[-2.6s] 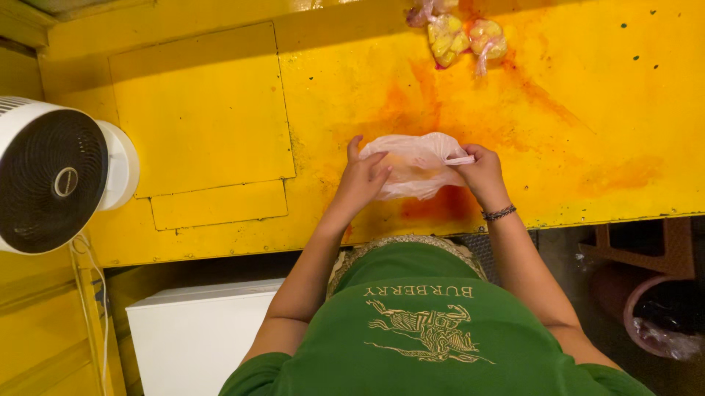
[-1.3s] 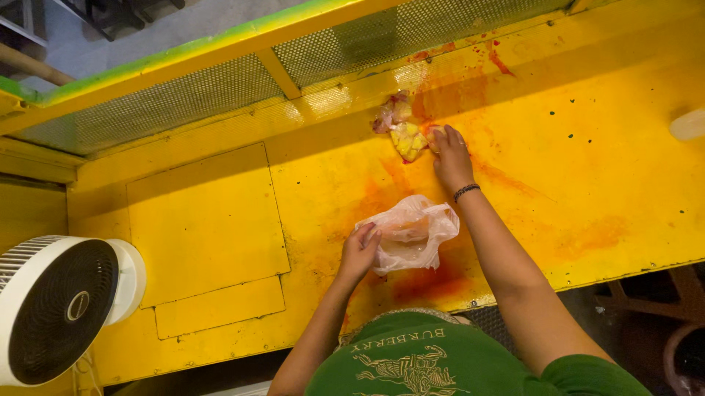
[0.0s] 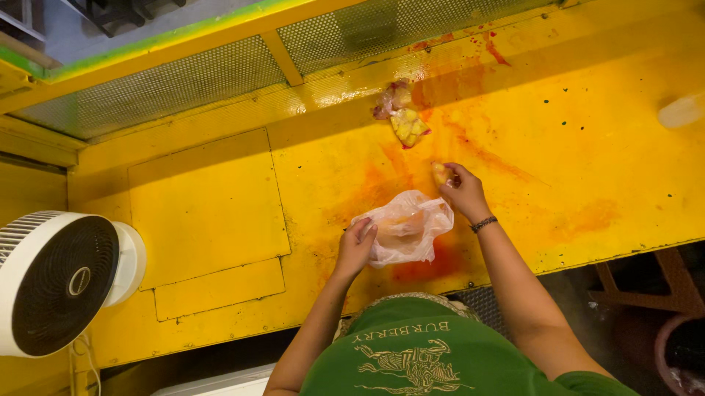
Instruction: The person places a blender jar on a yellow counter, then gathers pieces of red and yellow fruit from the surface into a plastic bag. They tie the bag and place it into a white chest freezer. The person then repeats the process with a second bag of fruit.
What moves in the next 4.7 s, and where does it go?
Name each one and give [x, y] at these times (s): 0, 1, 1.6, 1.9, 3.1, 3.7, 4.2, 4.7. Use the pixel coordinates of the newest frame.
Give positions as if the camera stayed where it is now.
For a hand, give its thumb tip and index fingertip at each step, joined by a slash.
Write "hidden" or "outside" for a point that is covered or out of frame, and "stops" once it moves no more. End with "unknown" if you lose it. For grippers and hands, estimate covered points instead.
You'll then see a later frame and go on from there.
small packet of yellow fruit: [442, 175] [447, 177] [397, 205] [382, 221] [382, 234] [382, 237] [388, 241] [389, 239]
right hand: [442, 187]/[445, 167] [460, 182]/[456, 164] [412, 217]/[404, 191] [398, 233]/[385, 209] [383, 239]/[381, 229] [386, 242]/[377, 231] [383, 227]/[378, 216] [403, 174]/[401, 159]

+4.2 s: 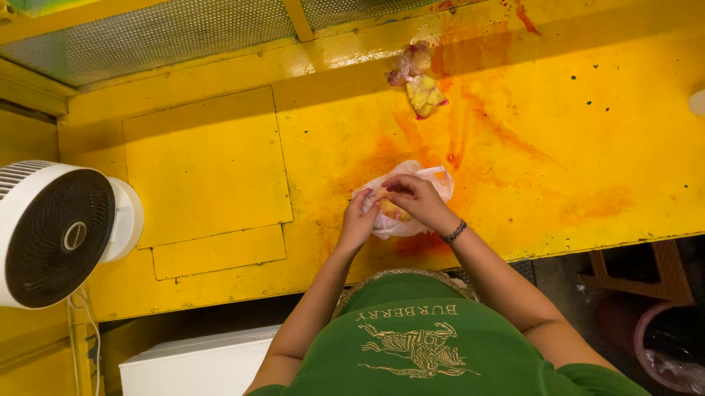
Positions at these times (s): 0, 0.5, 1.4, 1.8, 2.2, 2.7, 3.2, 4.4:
larger packet of yellow fruit: [425, 96] [425, 96] [419, 99] [422, 109] [424, 110] [426, 134] [404, 181] [392, 201]
right hand: [390, 197]/[386, 186] [415, 143]/[414, 127] [413, 120]/[419, 94] [421, 122]/[426, 100] [433, 116]/[437, 107] [445, 127]/[436, 123] [421, 172]/[406, 164] [397, 195]/[388, 192]

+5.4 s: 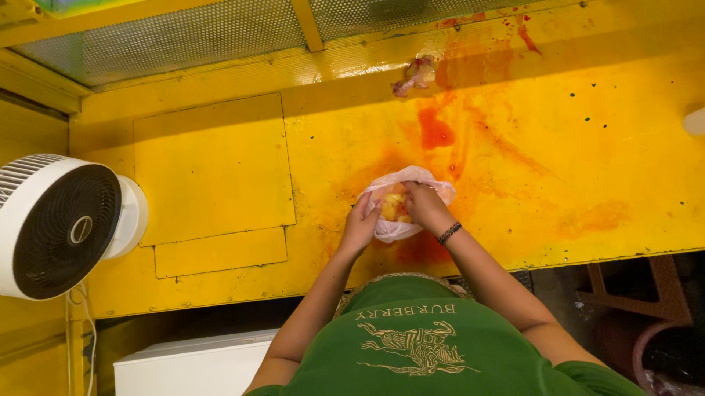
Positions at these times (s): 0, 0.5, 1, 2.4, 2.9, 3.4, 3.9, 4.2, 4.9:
translucent white plastic bag: [403, 204] [405, 199] [407, 188] [399, 187] [400, 189] [401, 187] [403, 187] [401, 187] [407, 184]
larger packet of yellow fruit: [394, 207] [392, 201] [396, 189] [392, 188] [394, 191] [396, 190] [397, 189] [396, 190] [401, 187]
crumpled reddish fruit packet: [415, 76] [415, 76] [415, 76] [415, 76] [409, 85] [410, 93] [412, 103] [413, 112] [419, 127]
left hand: [380, 205]/[375, 191] [377, 200]/[372, 185] [381, 192]/[374, 174] [369, 182]/[359, 170] [370, 184]/[362, 169] [372, 181]/[363, 169] [372, 183]/[363, 171] [372, 183]/[364, 172] [379, 189]/[368, 173]
right hand: [409, 197]/[404, 183] [406, 200]/[406, 177] [408, 194]/[410, 168] [419, 107]/[423, 80] [418, 97]/[416, 70] [403, 98]/[415, 82] [409, 103]/[416, 87] [422, 106]/[423, 90] [435, 124]/[432, 114]

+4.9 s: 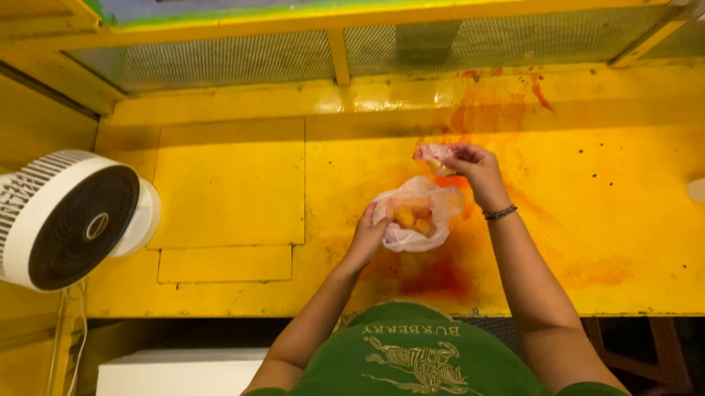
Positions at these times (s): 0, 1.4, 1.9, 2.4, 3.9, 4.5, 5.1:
translucent white plastic bag: [416, 216] [415, 210] [413, 209] [407, 214] [405, 222] [409, 229] [412, 236]
crumpled reddish fruit packet: [436, 157] [396, 214] [394, 210] [395, 212] [398, 206] hidden hidden
left hand: [388, 218]/[379, 202] [390, 220]/[378, 201] [385, 215]/[379, 203] [381, 227]/[379, 203] [376, 203]/[380, 191] [416, 229]/[423, 214] [408, 237]/[404, 215]
right hand: [449, 160]/[447, 151] [399, 220]/[399, 216] [393, 218]/[393, 207] [424, 200]/[430, 178] [436, 202]/[437, 204] [389, 232]/[380, 217] [413, 208]/[406, 202]

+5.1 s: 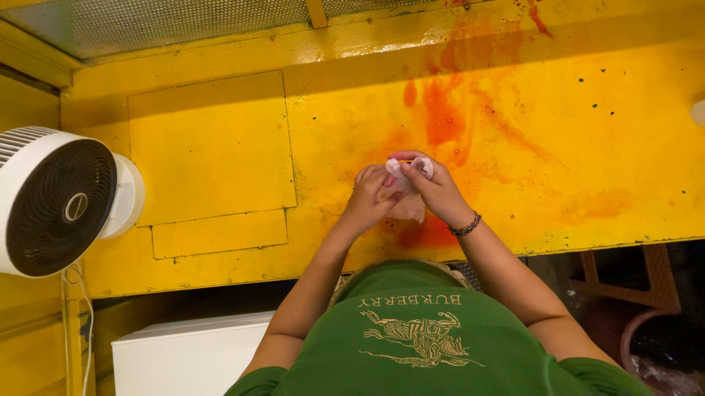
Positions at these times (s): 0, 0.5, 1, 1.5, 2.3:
translucent white plastic bag: [405, 196] [397, 194] [395, 192] [396, 192] [391, 185]
left hand: [401, 196]/[396, 174] [390, 185]/[395, 176] [394, 184]/[395, 183] [388, 171]/[394, 170] [368, 162]/[366, 160]
right hand: [405, 166]/[397, 160] [409, 193]/[399, 191] [406, 173]/[415, 167] [403, 172]/[417, 173] [400, 207]/[405, 203]

